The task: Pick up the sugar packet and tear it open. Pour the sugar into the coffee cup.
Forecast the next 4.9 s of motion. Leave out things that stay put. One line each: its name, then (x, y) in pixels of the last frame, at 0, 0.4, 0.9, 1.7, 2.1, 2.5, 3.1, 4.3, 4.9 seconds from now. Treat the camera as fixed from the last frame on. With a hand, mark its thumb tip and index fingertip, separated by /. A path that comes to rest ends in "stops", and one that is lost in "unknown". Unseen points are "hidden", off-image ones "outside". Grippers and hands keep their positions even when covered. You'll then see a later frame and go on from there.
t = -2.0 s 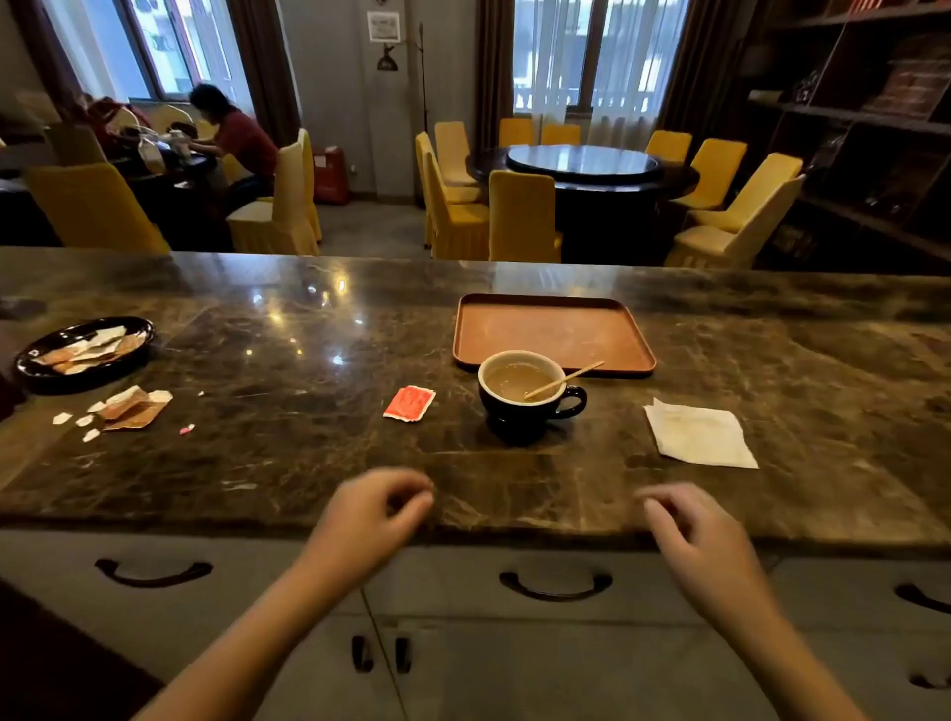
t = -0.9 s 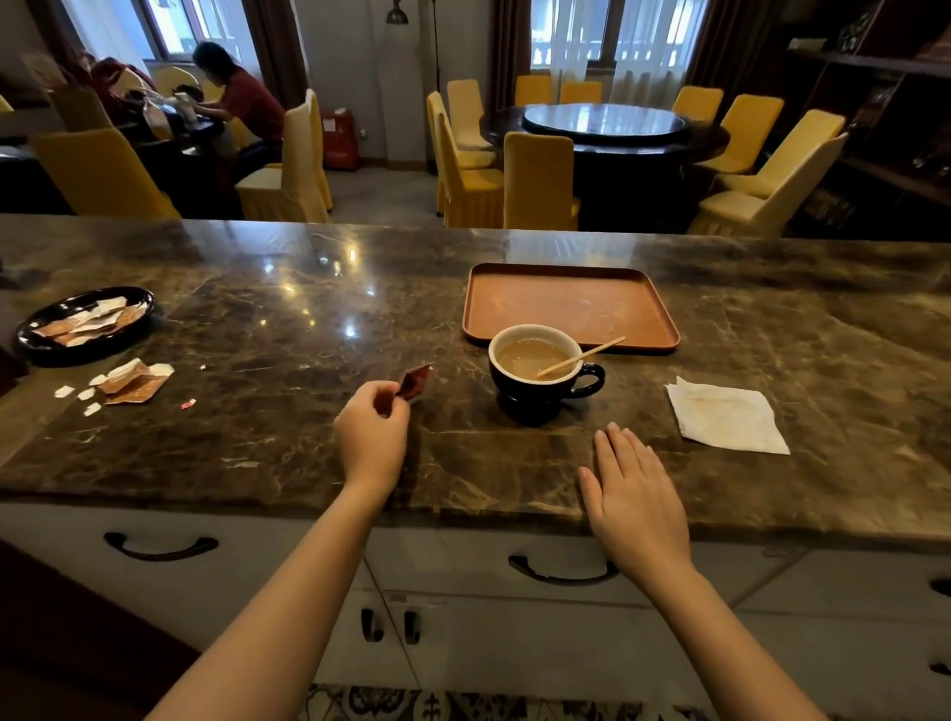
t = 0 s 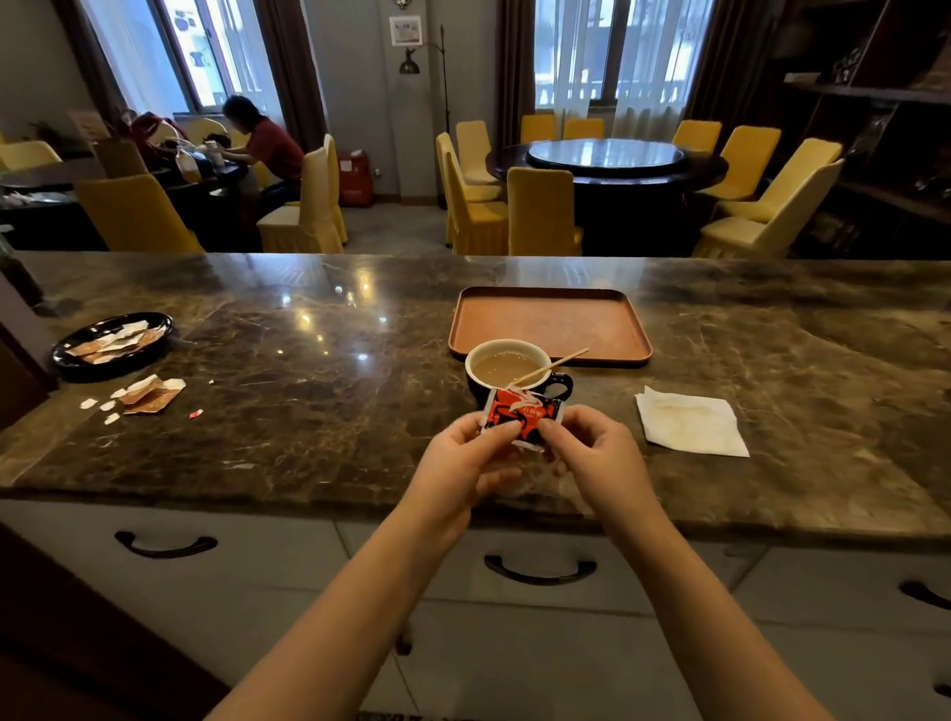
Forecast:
red sugar packet: (522, 415) (526, 367) (510, 306) (504, 305) (505, 307) stops
left hand: (519, 424)/(524, 416) (521, 370)/(523, 366) (518, 294)/(517, 293) (507, 319)/(503, 315) (504, 321)/(507, 319) (511, 326)/(511, 322) (512, 337)/(512, 329) (507, 338)/(501, 334) (503, 333)/(504, 323)
right hand: (539, 418)/(532, 432) (533, 388)/(522, 387) (520, 314)/(520, 320) (529, 316)/(527, 320) (520, 319)/(516, 320) (518, 324)/(531, 334) (514, 333)/(531, 335) (515, 328)/(511, 330) (521, 320)/(517, 320)

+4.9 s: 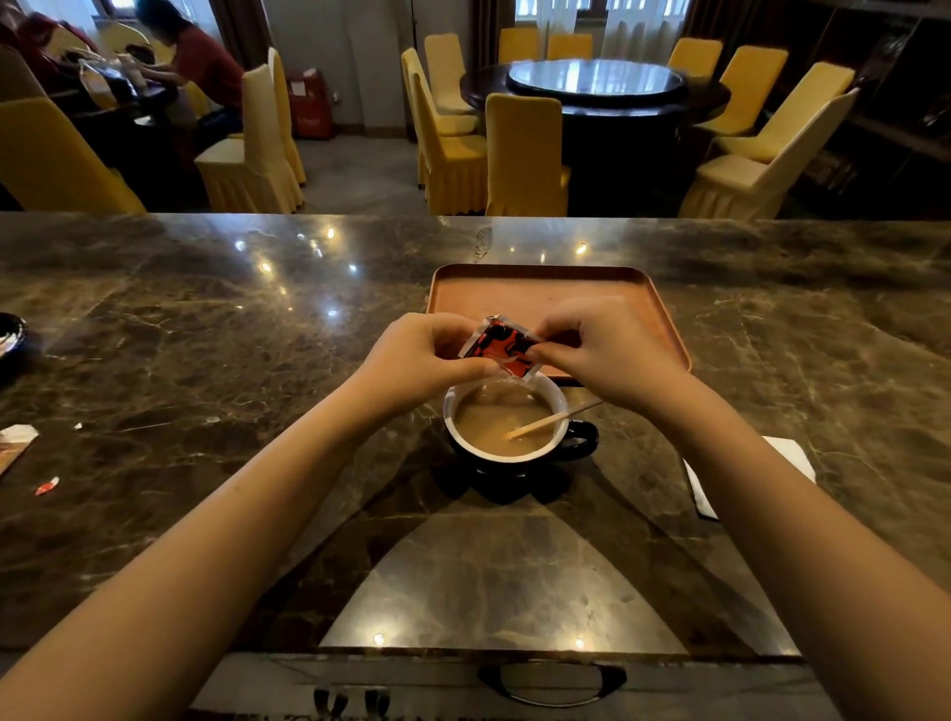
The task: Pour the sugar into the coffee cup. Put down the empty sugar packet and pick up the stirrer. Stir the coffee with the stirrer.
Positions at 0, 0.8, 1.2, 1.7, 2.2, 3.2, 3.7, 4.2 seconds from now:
red sugar packet: (504, 346) (509, 358) (510, 355) (524, 352) (501, 334) (346, 408) (333, 410) (333, 410)
wooden stirrer: (554, 418) (554, 418) (554, 418) (554, 418) (554, 418) (542, 413) (552, 420) (533, 400)
left hand: (498, 367)/(499, 349) (507, 372)/(493, 361) (512, 369)/(500, 361) (513, 354)/(503, 343) (487, 358)/(486, 360) (340, 410)/(318, 391) (429, 451)/(422, 405) (432, 466)/(423, 403)
right hand: (524, 346)/(517, 343) (513, 364)/(538, 376) (518, 368)/(542, 383) (518, 339)/(513, 341) (498, 343)/(503, 341) (571, 377)/(546, 387) (557, 389)/(541, 411) (543, 383)/(525, 390)

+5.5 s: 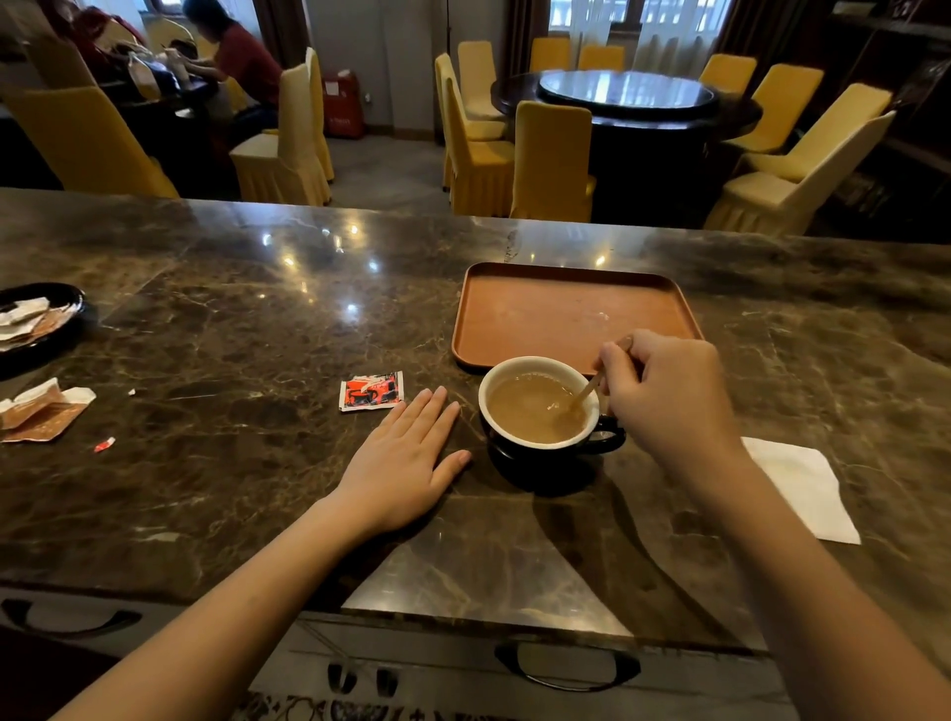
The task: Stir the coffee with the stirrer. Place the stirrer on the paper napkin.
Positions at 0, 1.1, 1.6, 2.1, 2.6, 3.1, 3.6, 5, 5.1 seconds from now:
wooden stirrer: (593, 384) (569, 410) (630, 362) (599, 363) (666, 375) (676, 395) (686, 405) (789, 538) (790, 539)
right hand: (606, 339)/(600, 369) (581, 393)/(561, 402) (655, 323)/(630, 339) (621, 344)/(601, 342) (700, 347)/(673, 355) (742, 363)/(703, 376) (753, 385)/(715, 394) (818, 577)/(833, 590) (819, 578)/(834, 590)

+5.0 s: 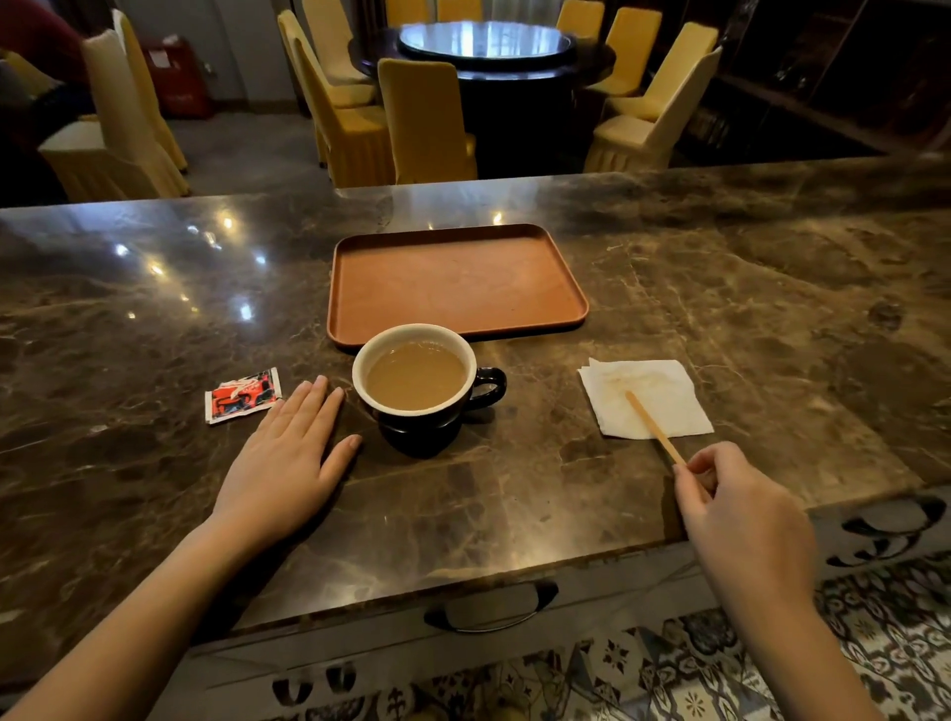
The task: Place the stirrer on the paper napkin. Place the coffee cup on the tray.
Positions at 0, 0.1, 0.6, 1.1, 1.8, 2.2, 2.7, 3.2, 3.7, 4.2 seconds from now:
black coffee cup: (416, 385) (416, 385) (416, 385) (417, 383) (431, 364) (461, 290) (459, 250) (446, 247) stops
left hand: (360, 430)/(337, 374) (360, 432)/(337, 376) (360, 436)/(338, 376) (354, 438)/(338, 376) (367, 421)/(346, 366) (409, 417)/(415, 358) stops
right hand: (680, 470)/(692, 477) (681, 470)/(693, 477) (644, 441)/(659, 441) (478, 366)/(477, 389) (491, 354)/(500, 383) (518, 287)/(525, 314) (509, 249)/(510, 272) (492, 247)/(497, 268) stops

